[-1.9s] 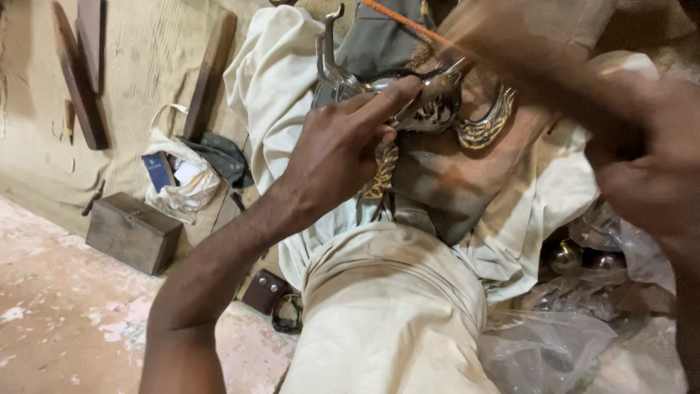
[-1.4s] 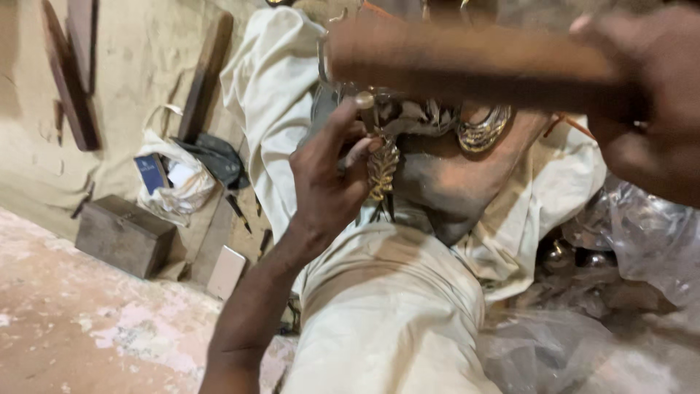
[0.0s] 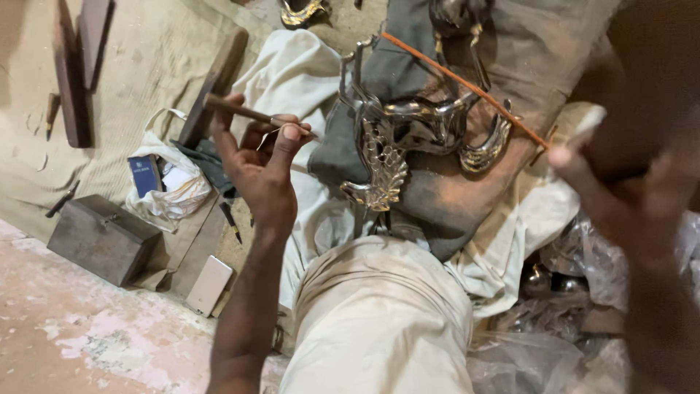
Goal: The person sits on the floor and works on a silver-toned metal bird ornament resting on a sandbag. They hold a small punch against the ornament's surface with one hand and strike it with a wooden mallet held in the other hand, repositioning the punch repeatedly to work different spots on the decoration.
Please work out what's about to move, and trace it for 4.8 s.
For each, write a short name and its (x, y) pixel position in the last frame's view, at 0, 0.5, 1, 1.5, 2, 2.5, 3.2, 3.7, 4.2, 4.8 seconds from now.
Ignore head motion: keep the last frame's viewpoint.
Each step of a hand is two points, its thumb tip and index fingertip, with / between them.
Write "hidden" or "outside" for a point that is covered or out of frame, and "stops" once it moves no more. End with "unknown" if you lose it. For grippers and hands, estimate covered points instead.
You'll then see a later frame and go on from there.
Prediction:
long wooden mallet stick: (645, 93) (615, 122) (516, 181) (517, 204) (492, 202) (507, 195) (591, 106) (467, 105) (530, 159) (512, 212)
small metal engraving punch: (257, 116) (320, 80) (448, 146) (451, 152) (443, 169) (457, 159) (420, 101) (371, 125) (447, 125) (454, 155)
left hand: (294, 129)/(240, 95) (354, 119)/(323, 55) (418, 146)/(478, 128) (426, 152)/(475, 143) (430, 165)/(460, 168) (429, 156)/(461, 154) (378, 127)/(431, 87) (384, 131)/(371, 96) (415, 130)/(467, 111) (419, 143)/(468, 142)
right hand: (560, 156)/(593, 132) (519, 177)/(556, 155) (471, 237)/(507, 221) (457, 246)/(478, 243) (444, 249)/(477, 239) (453, 250)/(479, 246) (549, 187)/(581, 149) (586, 148)/(581, 119) (484, 225)/(516, 207) (459, 253)/(493, 242)

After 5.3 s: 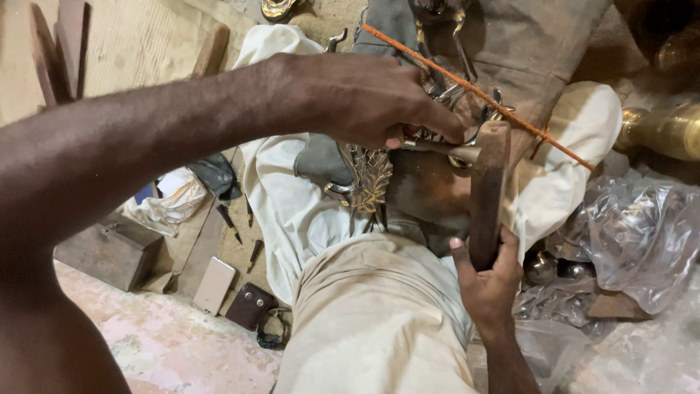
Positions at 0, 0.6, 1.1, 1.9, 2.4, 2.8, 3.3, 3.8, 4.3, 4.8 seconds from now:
long wooden mallet stick: (489, 192) (554, 212) (522, 145) (468, 34) (403, 92) (480, 68) (511, 149) (520, 210) (480, 186) (509, 169)
small metal engraving punch: (440, 149) (437, 149) (427, 108) (341, 112) (340, 109) (339, 106) (431, 102) (431, 140) (435, 123) (429, 116)
left hand: (402, 148)/(462, 143) (402, 138)/(456, 141) (379, 114)/(436, 86) (357, 127)/(333, 96) (349, 140)/(320, 126) (364, 118)/(366, 83) (383, 116)/(435, 85) (393, 139)/(451, 126) (389, 122)/(452, 107) (387, 117)/(438, 105)
right hand: (455, 243)/(488, 228) (464, 243)/(500, 228) (523, 211)/(552, 184) (583, 79)/(555, 28) (519, 55)/(494, 30) (547, 152)/(568, 92) (494, 212)/(537, 180) (448, 254)/(479, 237) (453, 244)/(489, 215) (492, 235)/(522, 207)

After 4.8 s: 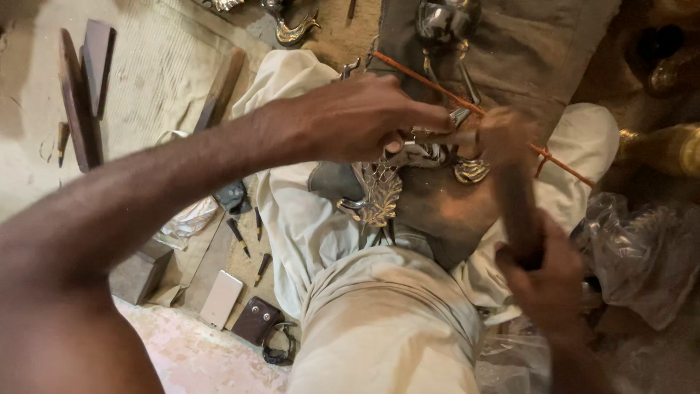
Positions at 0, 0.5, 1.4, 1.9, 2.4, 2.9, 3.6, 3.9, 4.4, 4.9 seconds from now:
long wooden mallet stick: (514, 186) (550, 67) (427, 23) (504, 61) (543, 114) (540, 150) (490, 204) (536, 158) (516, 87) (446, 16)
small metal engraving punch: (440, 138) (397, 90) (336, 118) (392, 91) (412, 112) (424, 126) (417, 152) (414, 110) (401, 106) (332, 98)
left hand: (401, 138)/(448, 127) (381, 126)/(397, 74) (364, 137)/(329, 103) (378, 129)/(388, 77) (388, 135)/(414, 99) (384, 141)/(426, 111) (374, 145)/(429, 132) (378, 129)/(423, 96) (374, 125)/(401, 97) (350, 128)/(331, 88)
right hand: (499, 249)/(527, 222) (573, 160)/(585, 86) (561, 85)/(513, 10) (542, 135)/(578, 61) (534, 196)/(571, 140) (501, 226)/(543, 185) (479, 244)/(514, 220) (519, 210)/(564, 176) (560, 152)/(579, 102) (559, 50)/outside

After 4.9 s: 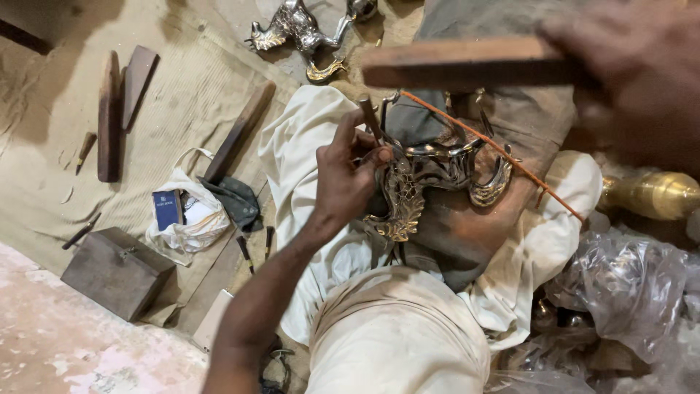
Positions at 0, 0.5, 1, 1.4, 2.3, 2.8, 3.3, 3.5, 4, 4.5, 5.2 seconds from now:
long wooden mallet stick: (481, 63) (405, 69) (439, 60) (437, 48) (519, 123) (483, 183) (498, 182) (523, 169) (528, 136) (494, 120) (463, 83)
small metal engraving punch: (373, 123) (351, 139) (366, 132) (373, 133) (405, 144) (407, 150) (409, 157) (375, 132) (366, 119) (385, 126) (382, 130)
left hand: (384, 149)/(373, 114) (380, 154)/(355, 139) (384, 153)/(366, 118) (377, 157)/(374, 120) (397, 164)/(400, 140) (384, 179)/(412, 164) (381, 177)/(415, 166) (380, 155)/(380, 125) (379, 153)/(375, 110) (387, 157)/(393, 119) (375, 156)/(383, 126)
right hand: (568, 94)/(544, 32) (526, 72)/(488, 32) (544, 66)/(513, 13) (543, 95)/(533, 36) (576, 183)/(589, 138) (553, 206)/(569, 182) (552, 205)/(566, 183) (552, 201)/(577, 172) (546, 185)/(574, 136) (551, 153)/(559, 105) (548, 106)/(542, 52)

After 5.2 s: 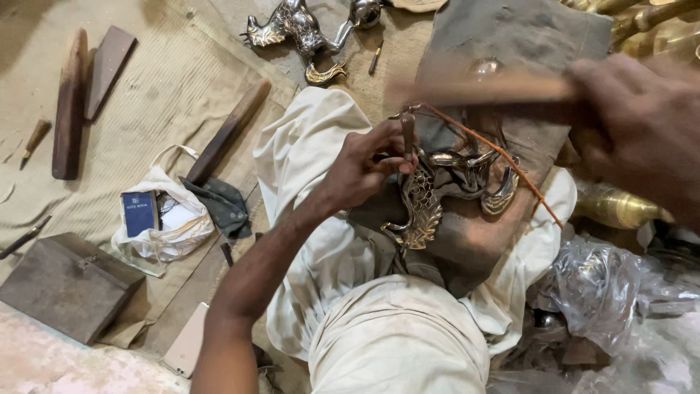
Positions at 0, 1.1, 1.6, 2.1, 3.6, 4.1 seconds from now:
long wooden mallet stick: (498, 96) (374, 70) (433, 78) (475, 125) (549, 230) (554, 274)
small metal engraving punch: (409, 137) (371, 152) (387, 159) (400, 161) (457, 207) (452, 225)
left hand: (397, 162)/(413, 132) (401, 168)/(378, 148) (410, 177)/(391, 152) (410, 176)/(406, 147) (413, 195)/(463, 195) (411, 198)/(464, 216)
right hand: (579, 123)/(579, 73) (510, 62)/(486, 31) (554, 94)/(536, 59) (577, 145)/(573, 92) (561, 246)/(587, 240) (568, 257)/(603, 261)

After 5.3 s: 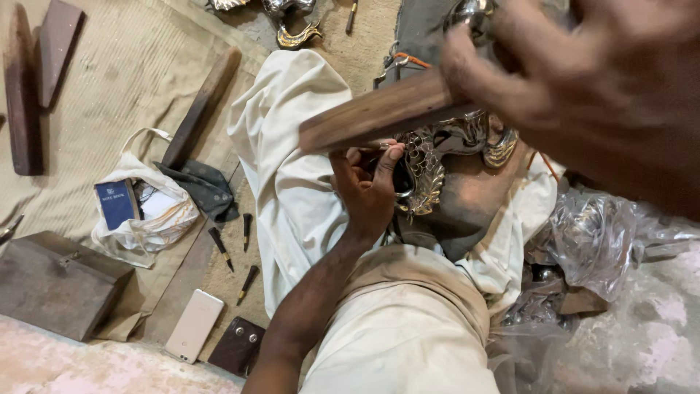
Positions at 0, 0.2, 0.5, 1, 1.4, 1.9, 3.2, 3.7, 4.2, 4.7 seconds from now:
long wooden mallet stick: (394, 109) (413, 104) (466, 87) (546, 88) (528, 176) (513, 201) (506, 106) (452, 72) (410, 53) (374, 68)
small metal engraving punch: (372, 148) (379, 146) (392, 130) (436, 130) (459, 151) (459, 171) (354, 117) (371, 120) (365, 116) (362, 133)
left hand: (395, 149)/(364, 137) (400, 149)/(379, 133) (406, 147)/(396, 118) (408, 149)/(433, 122) (413, 161)/(470, 138) (404, 169)/(476, 163) (382, 135)/(359, 102) (387, 137)/(363, 97) (391, 136)/(366, 108) (385, 141)/(355, 124)
right hand: (503, 84)/(466, 33) (524, 85)/(489, 26) (583, 110)/(569, 52) (583, 162)/(598, 117) (536, 206)/(568, 176) (524, 216)/(557, 197) (529, 156)/(561, 104) (544, 94)/(539, 29) (513, 34)/outside (496, 24)/outside

